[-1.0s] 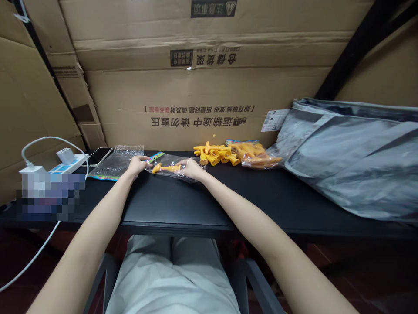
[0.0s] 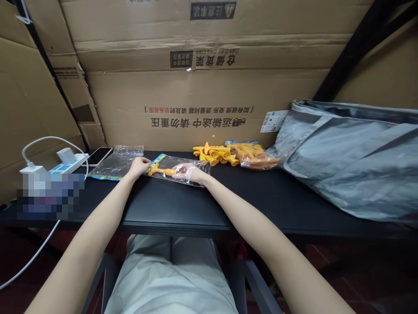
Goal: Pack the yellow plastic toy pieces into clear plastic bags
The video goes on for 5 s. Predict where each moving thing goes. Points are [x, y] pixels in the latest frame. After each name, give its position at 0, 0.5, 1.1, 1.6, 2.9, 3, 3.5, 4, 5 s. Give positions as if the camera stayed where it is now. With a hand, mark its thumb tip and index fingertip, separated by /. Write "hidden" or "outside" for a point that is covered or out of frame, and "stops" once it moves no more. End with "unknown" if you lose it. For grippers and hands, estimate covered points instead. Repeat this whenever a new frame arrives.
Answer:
clear plastic bag with colorful header: [178, 170] [173, 170] [167, 167] [167, 168] [172, 174] [170, 172] [165, 168] [165, 169] [171, 174]
yellow plastic toy piece: [163, 172] [164, 175] [155, 172] [156, 172] [164, 178] [162, 177] [155, 173] [154, 174] [162, 179]
yellow plastic toy piece: hidden hidden [196, 157] [201, 148] [171, 165] [168, 164] [160, 162] [160, 162] [168, 167]
yellow plastic toy piece: hidden hidden hidden hidden hidden hidden [199, 164] [197, 158] [183, 165]
left hand: [151, 165]/[153, 164] [162, 166]/[163, 164] [151, 166]/[154, 165] [154, 164]/[156, 162] [166, 168]/[167, 163] [164, 167]/[164, 162] [155, 164]/[154, 160] [155, 165]/[155, 160] [164, 170]/[165, 166]
right hand: [172, 177]/[172, 172] [183, 165]/[179, 164] [200, 162]/[201, 159] [205, 153]/[207, 150] [185, 167]/[181, 165] [193, 162]/[188, 164] [204, 160]/[196, 161] [200, 163]/[196, 160] [193, 167]/[190, 167]

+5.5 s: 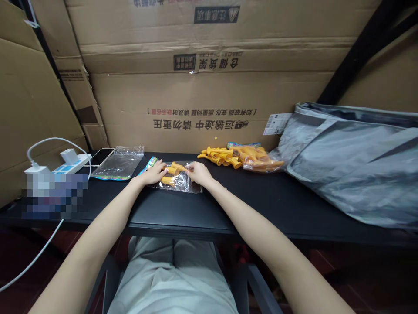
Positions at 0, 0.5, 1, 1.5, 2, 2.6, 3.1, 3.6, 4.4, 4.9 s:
yellow plastic toy piece: [181, 168] [176, 166] [173, 165] [172, 164] [172, 165] [172, 165] [170, 164] [169, 164] hidden hidden
yellow plastic toy piece: hidden hidden hidden hidden hidden [213, 152] [198, 161] [190, 167] [179, 174] [178, 177]
left hand: [167, 170]/[167, 166] [161, 165]/[157, 159] [161, 165]/[159, 161] [161, 165]/[159, 161] [162, 165]/[159, 159] stops
right hand: [187, 171]/[185, 171] [189, 171]/[187, 168] [188, 172]/[182, 169] [215, 158]/[209, 155] [211, 162]/[213, 155] [209, 154]/[210, 149] [194, 166]/[192, 162] [198, 169]/[194, 169] [189, 173]/[183, 171] [188, 174]/[187, 176]

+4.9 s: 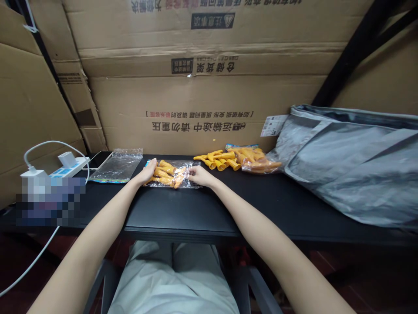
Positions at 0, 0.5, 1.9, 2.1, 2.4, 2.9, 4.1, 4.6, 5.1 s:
yellow plastic toy piece: hidden hidden [201, 165] [196, 166] [197, 167] [200, 152] [191, 170] [190, 170] [183, 175]
right hand: [186, 176]/[186, 178] [188, 173]/[186, 175] [205, 171]/[196, 163] [199, 171]/[193, 165] [202, 172]/[190, 166] [196, 156]/[195, 147] [199, 171]/[199, 171] [195, 172]/[195, 170] [185, 175]/[185, 174]

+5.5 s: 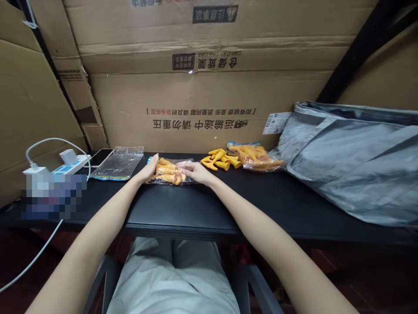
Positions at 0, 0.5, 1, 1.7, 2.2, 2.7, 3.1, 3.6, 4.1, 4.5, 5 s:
clear plastic bag with colorful header: [173, 172] [174, 171] [175, 172] [171, 174] [178, 180] [177, 181] [175, 184] [174, 184] [176, 186] [177, 189] [171, 191]
right hand: [179, 171]/[176, 169] [184, 171]/[184, 168] [188, 159]/[188, 170] [194, 160]/[196, 164] [188, 163]/[189, 158] [192, 162]/[192, 160] [190, 164]/[192, 165] [192, 166]/[194, 166] [191, 167]/[192, 165] [192, 170]/[193, 167] [190, 166]/[194, 174]

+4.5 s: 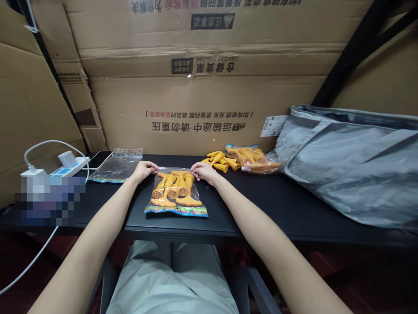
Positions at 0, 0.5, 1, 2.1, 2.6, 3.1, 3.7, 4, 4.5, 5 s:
clear plastic bag with colorful header: [176, 191] [170, 193] [171, 196] hidden [257, 154] stops
clear plastic bag with colorful header: [118, 166] [118, 166] [118, 166] [118, 166] [118, 165] [143, 167] [148, 166] [141, 165] [147, 168] [149, 169]
yellow plastic toy piece: hidden hidden hidden [207, 166] [207, 166] [207, 166] [207, 172] [206, 173] [185, 168] [186, 175]
left hand: [159, 170]/[158, 168] [153, 169]/[159, 173] [160, 167]/[165, 171] [151, 160]/[156, 160] [150, 170]/[143, 166] [153, 167]/[155, 167] [149, 175]/[155, 171] [158, 169]/[151, 170] [166, 178]/[163, 175] [164, 176]/[164, 178]
right hand: [191, 172]/[192, 169] [188, 168]/[193, 176] [181, 175]/[180, 177] unknown

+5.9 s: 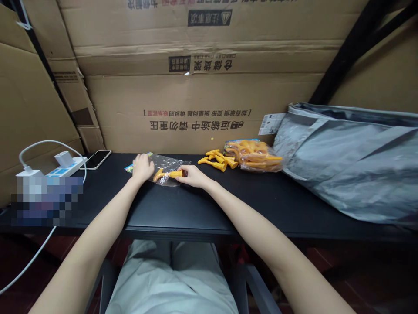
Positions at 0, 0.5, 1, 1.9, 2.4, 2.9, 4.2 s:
clear plastic bag with colorful header: [160, 169] [173, 169] [178, 168] [165, 167] [158, 164] [158, 164] [177, 172]
yellow plastic toy piece: [168, 174] [170, 170] [164, 170] [154, 169] [148, 168] [148, 168] [167, 175]
yellow plastic toy piece: [213, 163] [213, 163] [213, 163] [213, 163] [211, 162] [203, 163] [178, 165]
left hand: [152, 162]/[151, 160] [145, 168]/[150, 166] [149, 168]/[153, 166] [144, 166]/[148, 164] [140, 165]/[143, 165] [141, 166]/[144, 165] [161, 172]/[165, 172]
right hand: [176, 178]/[177, 176] [178, 176]/[180, 175] [174, 178]/[174, 174] [197, 163]/[191, 163] [214, 165]/[214, 160] [209, 168]/[210, 167] [185, 171]/[184, 169]

